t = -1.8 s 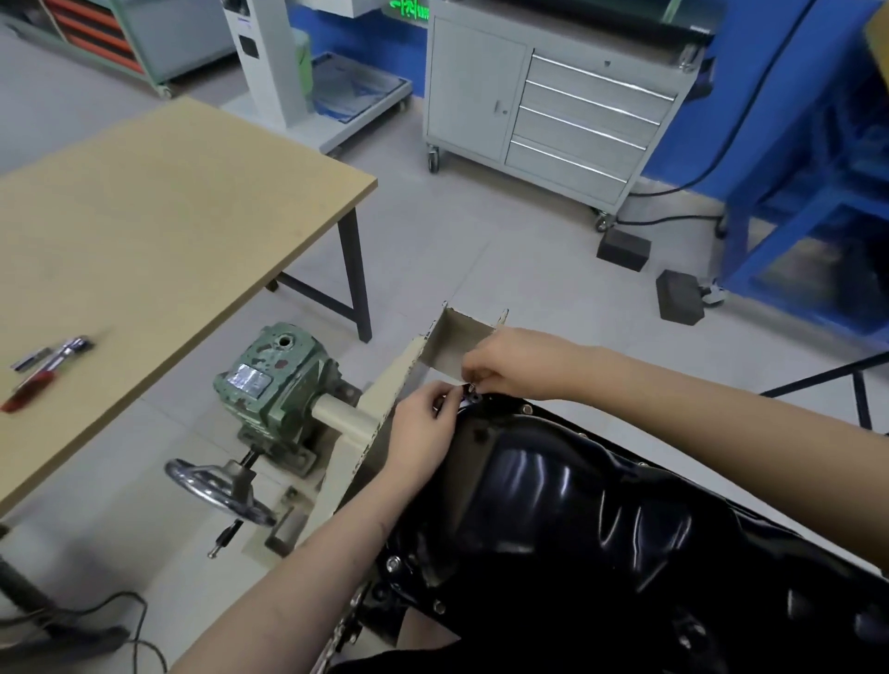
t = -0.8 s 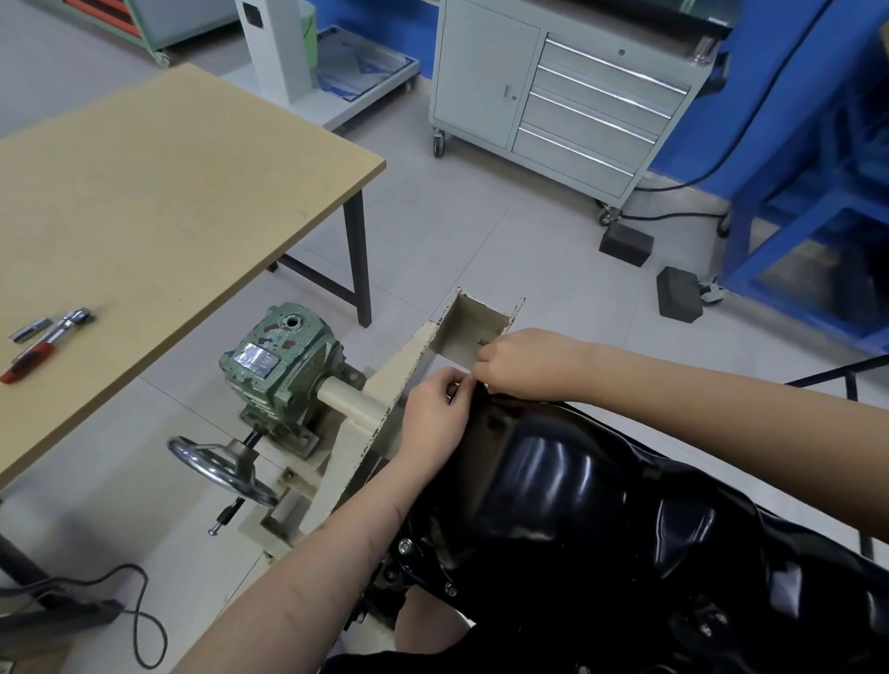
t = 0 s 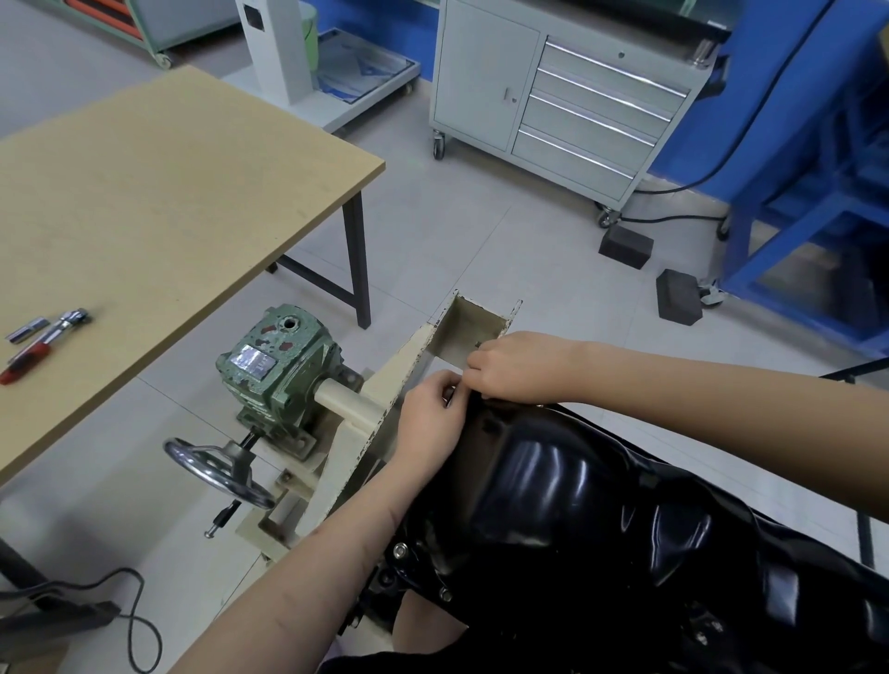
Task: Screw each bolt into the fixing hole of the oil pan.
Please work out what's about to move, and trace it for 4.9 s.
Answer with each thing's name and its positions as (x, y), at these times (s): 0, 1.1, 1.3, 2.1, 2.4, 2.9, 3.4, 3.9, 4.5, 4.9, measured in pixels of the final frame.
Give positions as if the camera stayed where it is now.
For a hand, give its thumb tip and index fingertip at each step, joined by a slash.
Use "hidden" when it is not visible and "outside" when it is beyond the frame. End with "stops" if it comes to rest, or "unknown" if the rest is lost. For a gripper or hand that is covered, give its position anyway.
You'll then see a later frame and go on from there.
left hand: (464, 377)/(470, 392) (467, 375)/(474, 391) (467, 374)/(473, 391) (468, 379)/(470, 378) (476, 386)/(484, 374) (483, 381)/(486, 376) (481, 380)/(488, 378) stops
right hand: (470, 375)/(465, 368) (480, 389)/(485, 382) (479, 386)/(487, 380) (494, 367)/(478, 369) (486, 382)/(480, 376) (492, 378)/(480, 375) (476, 380)/(477, 364) (479, 379)/(475, 366) (468, 381)/(473, 361) (472, 378)/(467, 358)

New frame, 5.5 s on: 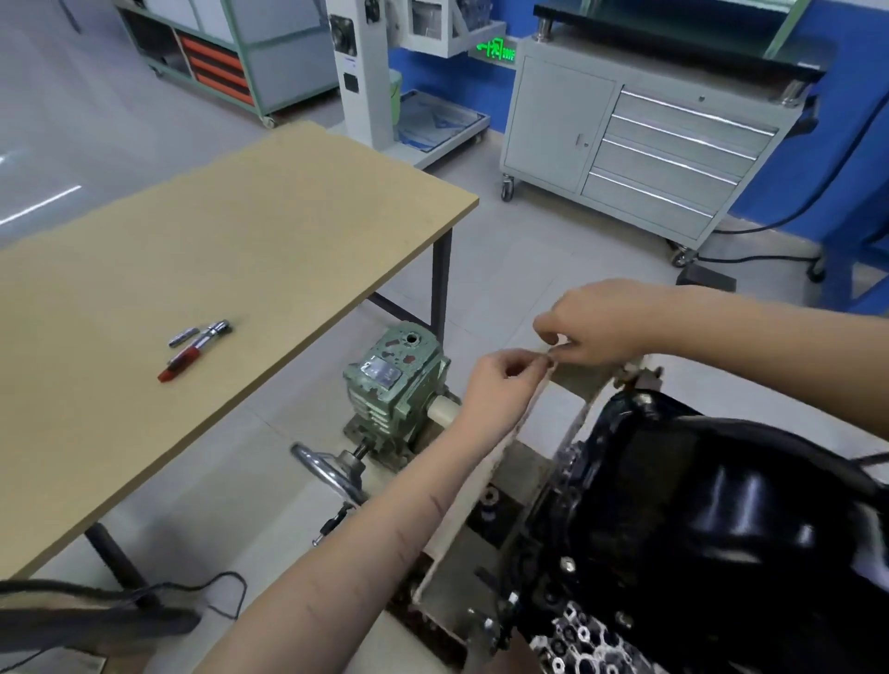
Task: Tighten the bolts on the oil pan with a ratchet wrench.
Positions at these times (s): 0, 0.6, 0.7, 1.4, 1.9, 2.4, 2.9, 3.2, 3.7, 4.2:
red-handled ratchet wrench: (193, 350) (193, 350) (193, 350) (209, 345) (180, 334) (201, 313) (193, 300) (194, 297) (201, 289) (178, 281)
chrome extension bar: (197, 339) (197, 339) (197, 339) (209, 335) (198, 327) (278, 271) (247, 237) (230, 231) (264, 216) (250, 257)
chrome deep socket: (183, 336) (183, 336) (183, 336) (188, 329) (192, 321) (214, 307) (209, 295) (211, 298) (217, 288) hidden
left hand: (544, 357)/(551, 374) (151, 368)/(152, 363) (167, 360)/(152, 348) (194, 348)/(196, 339) (199, 327)/(204, 328) (210, 296)/(237, 308) (202, 300)/(226, 304) (214, 298)/(214, 307) (195, 249)/(232, 281) (183, 249)/(191, 257)
right hand: (536, 350)/(544, 338) (206, 358)/(195, 361) (212, 366)/(202, 371) (226, 375)/(235, 394) (221, 317)/(194, 322) (297, 241)/(263, 239) (264, 204)/(230, 207) (239, 196)/(206, 205) (256, 224)/(217, 235) (265, 277)/(228, 292)

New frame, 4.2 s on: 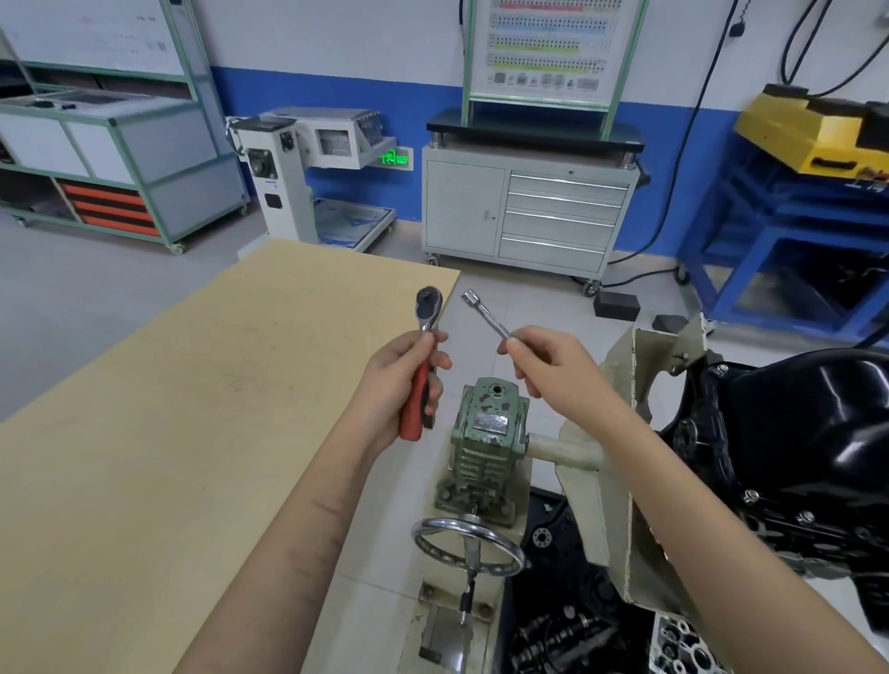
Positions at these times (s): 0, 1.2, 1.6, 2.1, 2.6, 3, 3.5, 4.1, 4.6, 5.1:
red-handled ratchet wrench: (420, 364) (424, 355) (417, 354) (415, 354) (420, 351) (421, 352) (422, 381) (553, 362) (844, 269) (841, 286)
chrome extension bar: (497, 325) (495, 343) (492, 343) (494, 342) (497, 339) (492, 335) (484, 330) (485, 325) (734, 294) (750, 312)
chrome deep socket: hidden hidden hidden (571, 411) (586, 405) hidden hidden hidden (717, 344) (734, 353)
left hand: (432, 334)/(448, 338) (441, 326)/(452, 293) (435, 326)/(445, 290) (432, 327)/(443, 292) (432, 323)/(448, 293) (437, 322)/(452, 298) (441, 309)/(453, 326) (481, 317)/(494, 303) (746, 312)/(754, 307) (765, 324)/(771, 323)
right hand: (507, 338)/(495, 354) (507, 354)/(499, 374) (509, 353)/(498, 377) (511, 348)/(498, 377) (511, 341)/(504, 374) (502, 336)/(504, 361) (501, 332)/(497, 344) (532, 358)/(535, 372) (839, 273)/(829, 266) (845, 284)/(830, 276)

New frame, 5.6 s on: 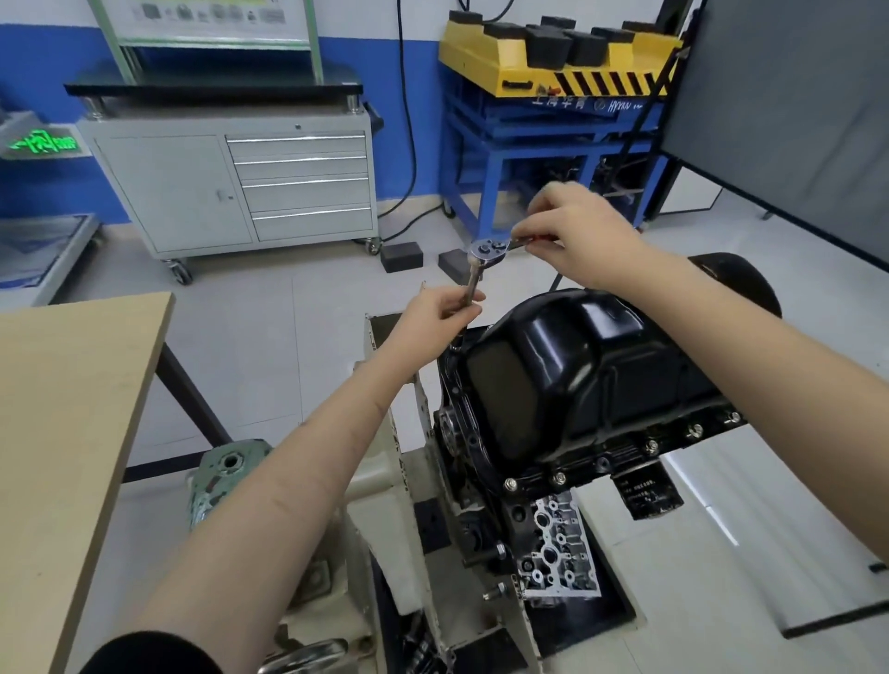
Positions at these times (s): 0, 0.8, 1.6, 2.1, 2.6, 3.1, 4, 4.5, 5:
red-handled ratchet wrench: (522, 242) (445, 219) (427, 257) (433, 239) (464, 208) (495, 222) (430, 235) (453, 203) (478, 204)
chrome extension bar: (469, 290) (464, 290) (478, 286) (472, 284) (470, 271) (471, 271) hidden hidden hidden
left hand: (478, 308)/(487, 298) (474, 306)/(466, 317) (496, 273)/(491, 285) (489, 275)/(485, 287) (485, 257)/(484, 292) (485, 262)/(475, 295) unknown
right hand: (524, 237)/(507, 229) (465, 273)/(432, 250) (481, 262)/(439, 267) (477, 268)/(435, 264) (465, 258)/(453, 244) (448, 247)/(506, 236) (480, 249)/(439, 255) (467, 249)/(456, 248) (455, 262)/(461, 242)

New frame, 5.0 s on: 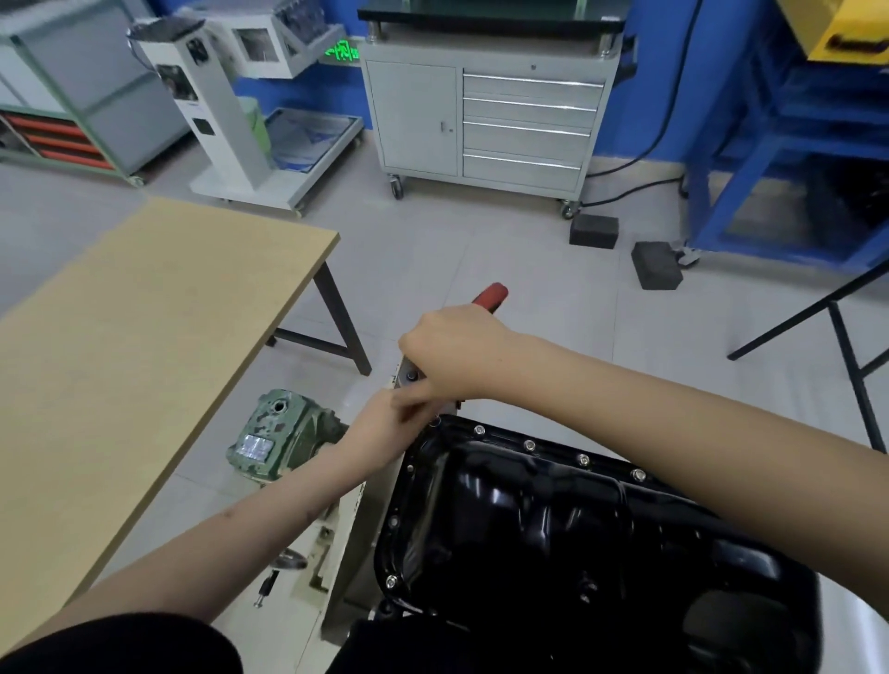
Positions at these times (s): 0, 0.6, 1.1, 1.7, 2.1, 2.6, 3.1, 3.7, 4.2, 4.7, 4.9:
red-handled ratchet wrench: (456, 331) (452, 339) (454, 342) (450, 337) (397, 344) (476, 348) (484, 364) (472, 361) (450, 342) (388, 356) (487, 369)
left hand: (440, 394)/(429, 414) (433, 396)/(412, 426) (442, 399)/(419, 419) (446, 400)/(430, 413) (441, 399)/(442, 421) (433, 393)/(422, 429) (433, 396)/(426, 427) (429, 404)/(414, 425) (438, 403)/(432, 412) (440, 404)/(434, 424) (439, 399)/(430, 416)
right hand: (381, 392)/(417, 365) (381, 397)/(408, 364) (386, 399)/(414, 365) (396, 392)/(414, 364) (430, 391)/(397, 384) (405, 379)/(423, 371) (397, 387)/(428, 373) (393, 387)/(415, 371) (395, 397)/(412, 370) (427, 387)/(393, 384) (398, 391)/(430, 376)

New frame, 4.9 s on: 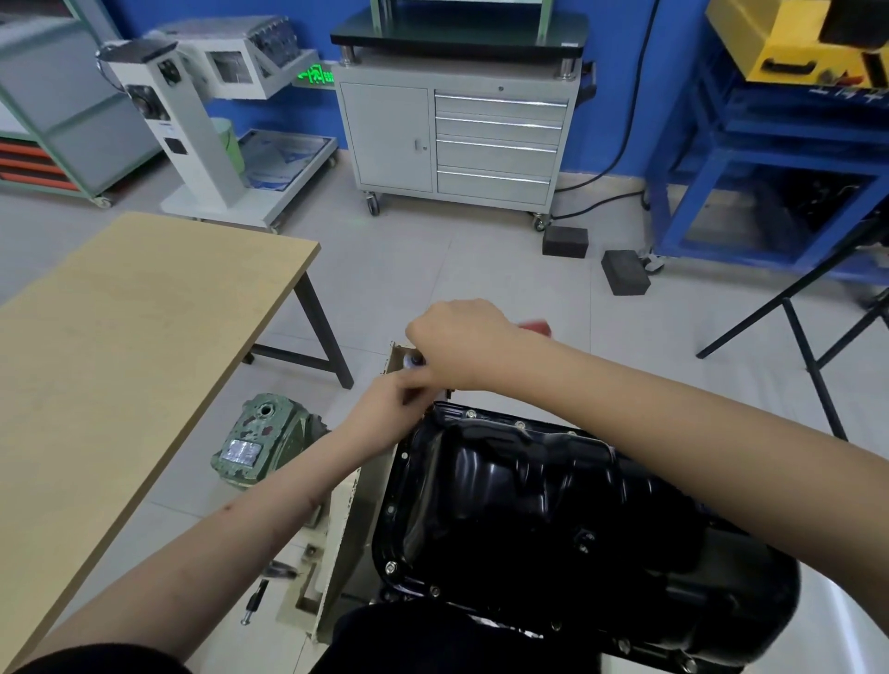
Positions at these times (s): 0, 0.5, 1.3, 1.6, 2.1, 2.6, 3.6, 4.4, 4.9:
red-handled ratchet wrench: (479, 343) (396, 327) (473, 348) (367, 353) (393, 332) (424, 319) (457, 319) (379, 354) (365, 351)
left hand: (432, 382)/(424, 399) (438, 384)/(431, 396) (423, 386)/(412, 410) (426, 391)/(430, 391) (435, 387)/(439, 404) (422, 389)/(417, 401) (428, 385)/(424, 404) (435, 393)/(434, 397) (429, 392)/(441, 393)
right hand: (394, 367)/(425, 353) (420, 377)/(389, 364) (393, 366)/(415, 355) (417, 371)/(381, 374) (421, 368)/(394, 366) (406, 373)/(403, 357) (392, 359)/(415, 340) (429, 380)/(387, 375) (459, 405)/(475, 420)

